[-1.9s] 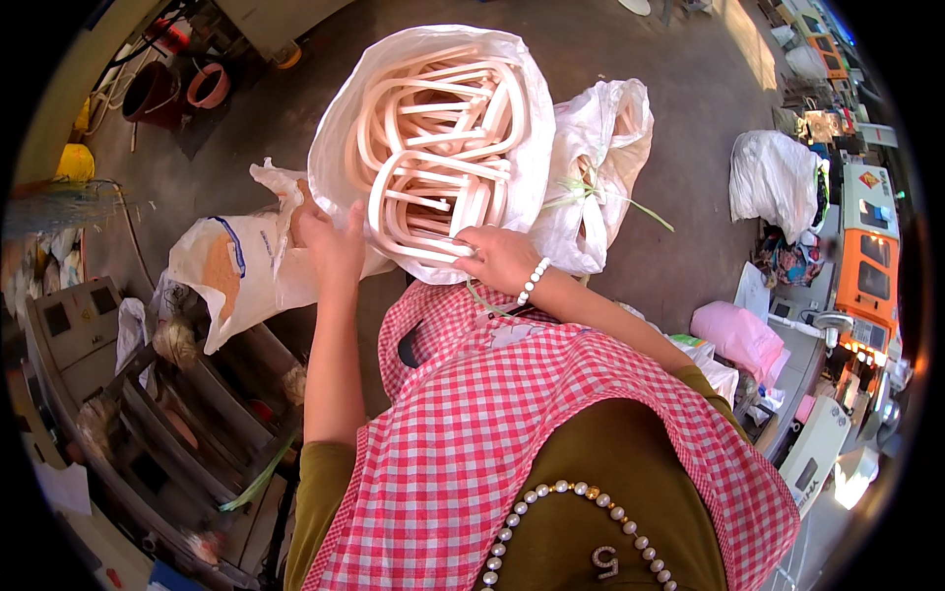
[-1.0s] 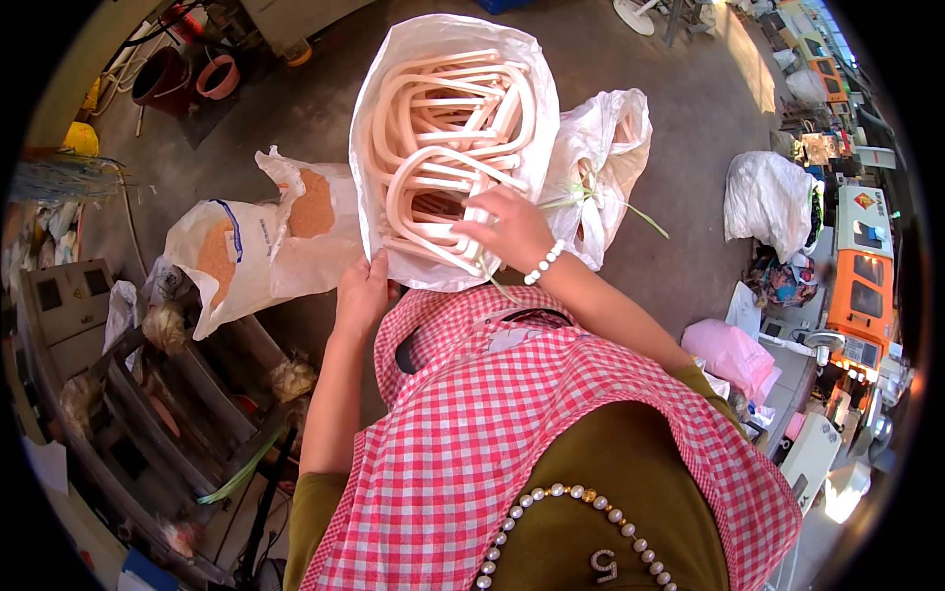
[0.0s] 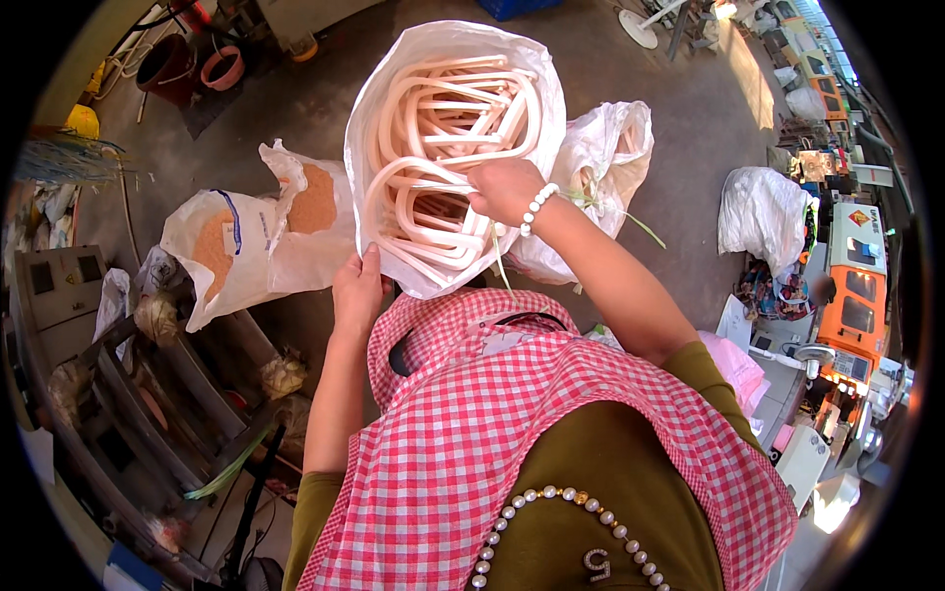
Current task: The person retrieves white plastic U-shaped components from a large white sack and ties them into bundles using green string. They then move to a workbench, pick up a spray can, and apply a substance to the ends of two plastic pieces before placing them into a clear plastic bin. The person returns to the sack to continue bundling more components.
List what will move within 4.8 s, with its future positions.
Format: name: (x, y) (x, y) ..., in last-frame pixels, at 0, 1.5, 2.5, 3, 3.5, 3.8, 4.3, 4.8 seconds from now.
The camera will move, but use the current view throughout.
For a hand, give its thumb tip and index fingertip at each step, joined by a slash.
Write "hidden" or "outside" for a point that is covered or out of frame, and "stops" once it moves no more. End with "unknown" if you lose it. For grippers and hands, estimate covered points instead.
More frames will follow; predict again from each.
large open white woven sack: (453, 157) (455, 157) (452, 163) (442, 120) (446, 132) (444, 128) (445, 124) (433, 130)
bunch of white plastic U-shaped pieces: (431, 216) (437, 217) (437, 217) (437, 217) (437, 217) (455, 181) (446, 183) (433, 190)
long metal sack needle: hidden (473, 166) (533, 170) (544, 171) (554, 171) (550, 170) (553, 184) (555, 199)
light green plastic string: (499, 259) (515, 253) (532, 262) (507, 239) (526, 228) (538, 221) (559, 209) (549, 214)
left hand: (372, 245)/(385, 263) (367, 253)/(379, 276) (387, 255)/(389, 278) (388, 210)/(389, 238) (405, 231)/(393, 267) (481, 187)/(463, 147) (502, 193)/(484, 157) (474, 207)/(467, 209)
right hand: (475, 195)/(485, 190) (496, 188)/(507, 185) (504, 198)/(528, 205) (535, 168)/(535, 190) (544, 193)/(541, 202) (545, 193)/(539, 209) (577, 186)/(571, 200) (585, 213)/(580, 212)

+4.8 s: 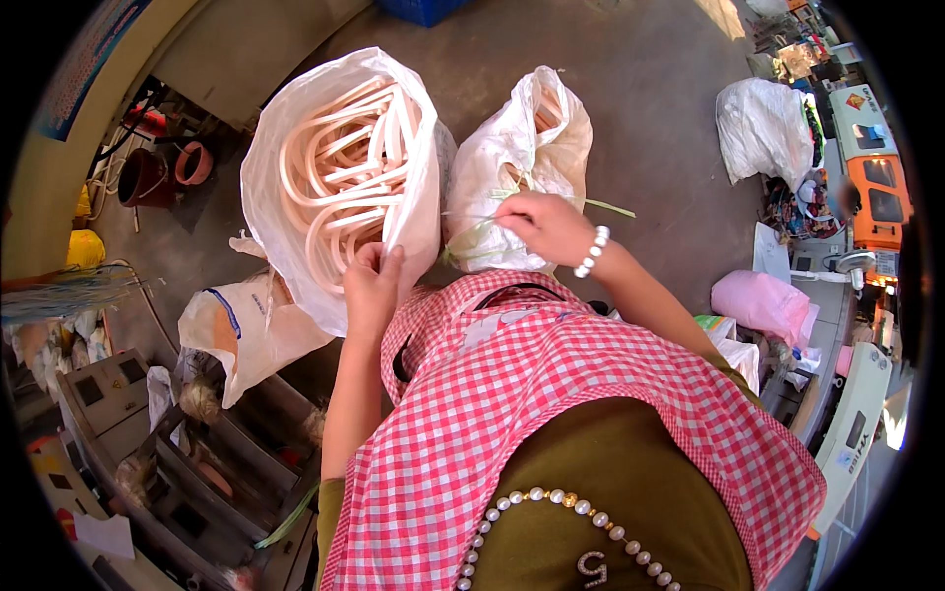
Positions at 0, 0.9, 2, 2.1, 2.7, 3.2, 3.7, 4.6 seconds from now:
large open white woven sack: (344, 189) (347, 192) (353, 192) (355, 190) stops
long metal sack needle: (471, 216) hidden (323, 255) (318, 258) (309, 272) (285, 275) (314, 269) (346, 258)
light green plastic string: (470, 233) (455, 264) (417, 260) (413, 269) (336, 271) (350, 286) (370, 281) (409, 271)
left hand: (400, 249)/(397, 252) (408, 233)/(417, 247) (284, 283)/(287, 286) (290, 279)/(294, 284) (270, 269)/(289, 268) (262, 274)/(281, 270) (316, 284)/(321, 283) (299, 287)/(309, 287)
right hand: (507, 219)/(505, 219) (441, 246)/(434, 244) (365, 241)/(371, 244) (359, 248)/(364, 247) (326, 256)/(332, 254) (308, 267)/(308, 258) (345, 256)/(347, 250) (382, 248)/(389, 249)

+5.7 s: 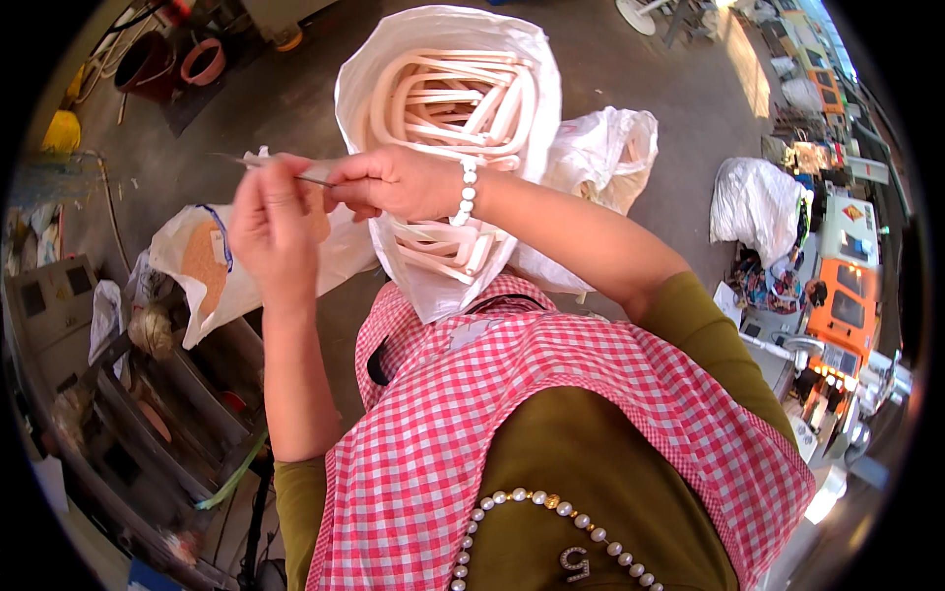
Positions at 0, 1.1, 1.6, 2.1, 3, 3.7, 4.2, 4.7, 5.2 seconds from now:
large open white woven sack: (449, 140) (429, 178) (456, 177) (461, 148) (459, 141) (481, 117) (509, 112) (470, 120) (470, 120)
long metal sack needle: (300, 177) outside (451, 15) (625, 12) hidden (563, 134) (532, 133) (513, 108) (488, 78)
light green plastic string: hidden (457, 192) (458, 200) (506, 173) (542, 156) (521, 190) (488, 231) (488, 184) (477, 175)
left hand: (273, 164)/(302, 165) (409, 242)/(399, 235) (463, 252)/(468, 243) (468, 249)/(464, 229) (424, 201)/(422, 177) (520, 123)/(502, 103) (543, 127)/(538, 122) (478, 65)/(486, 81) (475, 48)/(482, 58)
right hand: (334, 195)/(329, 209) (485, 97)/(446, 117) (490, 106)/(455, 122) (620, 79)/(575, 75) (660, 119)/(635, 128) (594, 164)/(590, 172) (552, 150)/(544, 150) (546, 116)/(537, 111) (497, 91)/(489, 92)

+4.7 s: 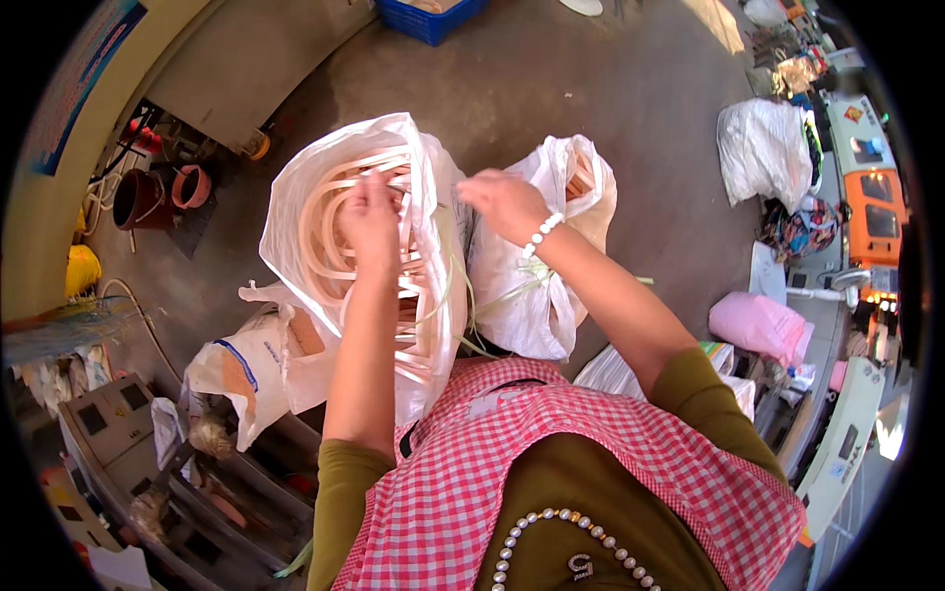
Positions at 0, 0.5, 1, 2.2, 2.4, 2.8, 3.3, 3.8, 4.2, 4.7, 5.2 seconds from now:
large open white woven sack: (362, 251) (362, 251) (362, 251) (373, 262) (379, 266) (379, 263) (397, 258) stops
long metal sack needle: (433, 197) (389, 186) hidden (325, 204) (318, 196) (296, 214) (252, 242) (201, 280) (378, 467) outside outside
light green plastic string: (450, 266) (435, 263) (426, 245) (423, 281) (435, 284) (426, 274) (418, 266) (293, 220) stops
left hand: (379, 171)/(397, 181) (355, 171)/(370, 172) (365, 223)/(374, 218) (284, 213)/(285, 213) (323, 222)/(323, 222) (366, 244)/(359, 227) (385, 245)/(377, 227) (317, 330)/(308, 306) (388, 462)/(396, 453) (422, 590)/(420, 588) outside
right hand: (468, 192)/(462, 187) (407, 191)/(404, 190) (423, 156)/(413, 167) (368, 212)/(378, 220) (360, 211)/(369, 214) (320, 197)/(331, 188) (254, 197)/(268, 200) (216, 305)/(220, 305) (337, 472)/(340, 467) (382, 438)/(388, 433) (402, 509)/(405, 501)

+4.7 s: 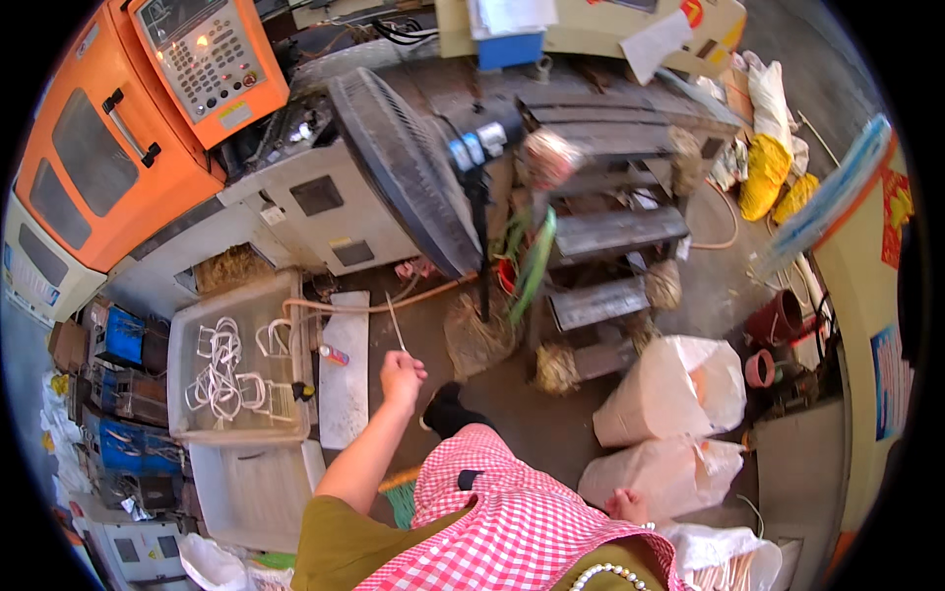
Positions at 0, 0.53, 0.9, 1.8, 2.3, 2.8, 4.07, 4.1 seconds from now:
long metal sack needle: (394, 322) (337, 133) (363, 123) hidden hidden hidden hidden hidden
light green plastic string: (753, 513) (753, 513) (753, 513) (753, 513) (753, 513) (694, 570) (728, 571) (727, 570)
left hand: (406, 352)/(411, 354) (333, 154)/(330, 158) (364, 135)/(359, 140) (455, 378)/(445, 385) (668, 508)/(657, 510) (752, 512)/(735, 520) (748, 556)/(744, 538) (746, 557)/(742, 539)
right hand: (616, 489)/(610, 492) (536, 447)/(537, 452) (525, 450)/(526, 460) (573, 570)/(562, 567) outside outside (716, 590)/outside (712, 590)/outside

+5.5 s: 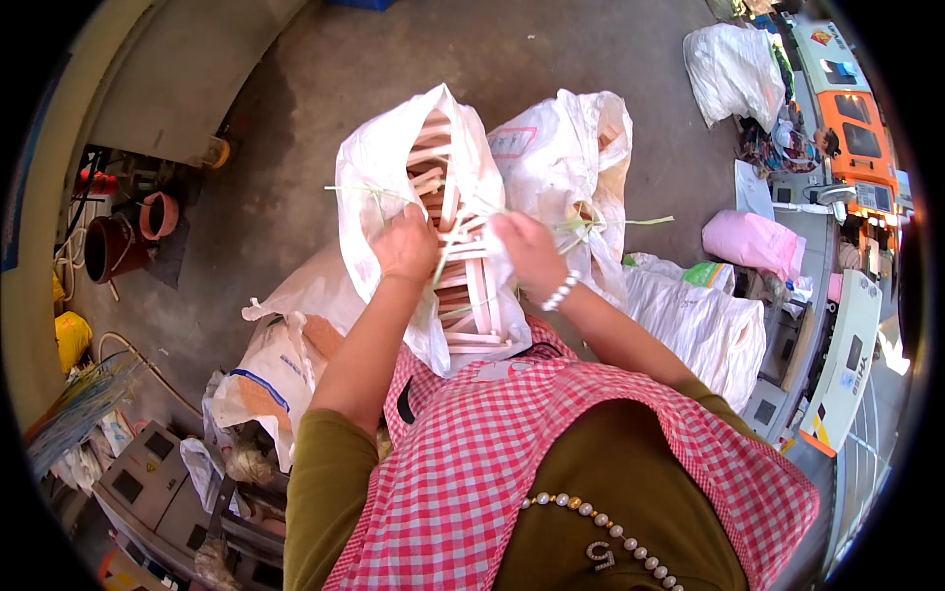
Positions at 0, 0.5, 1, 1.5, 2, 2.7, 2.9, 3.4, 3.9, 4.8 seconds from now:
large open white woven sack: (428, 225) (427, 226) (422, 230) (410, 219) (407, 242) stops
light green plastic string: (446, 248) (440, 264) (445, 218) (334, 238) (404, 276) (413, 322) (418, 336) (411, 324) (417, 272) (424, 289)
left hand: (425, 217)/(412, 224) (404, 224)/(395, 235) (400, 210)/(427, 242) (404, 274)/(422, 274) (401, 257)/(401, 262) (381, 222)/(396, 206) (386, 232)/(412, 218) (402, 241)/(416, 232) (343, 186)/(344, 187) (347, 199)/(346, 203)
right hand: (491, 218)/(496, 238) (491, 234)/(478, 248) (500, 263)/(483, 287) (393, 213)/(378, 191) (392, 200)/(392, 216) (409, 253)/(396, 226) (412, 256)/(395, 233) (430, 245)/(394, 220) (450, 240)/(455, 236) (438, 260)/(455, 266)

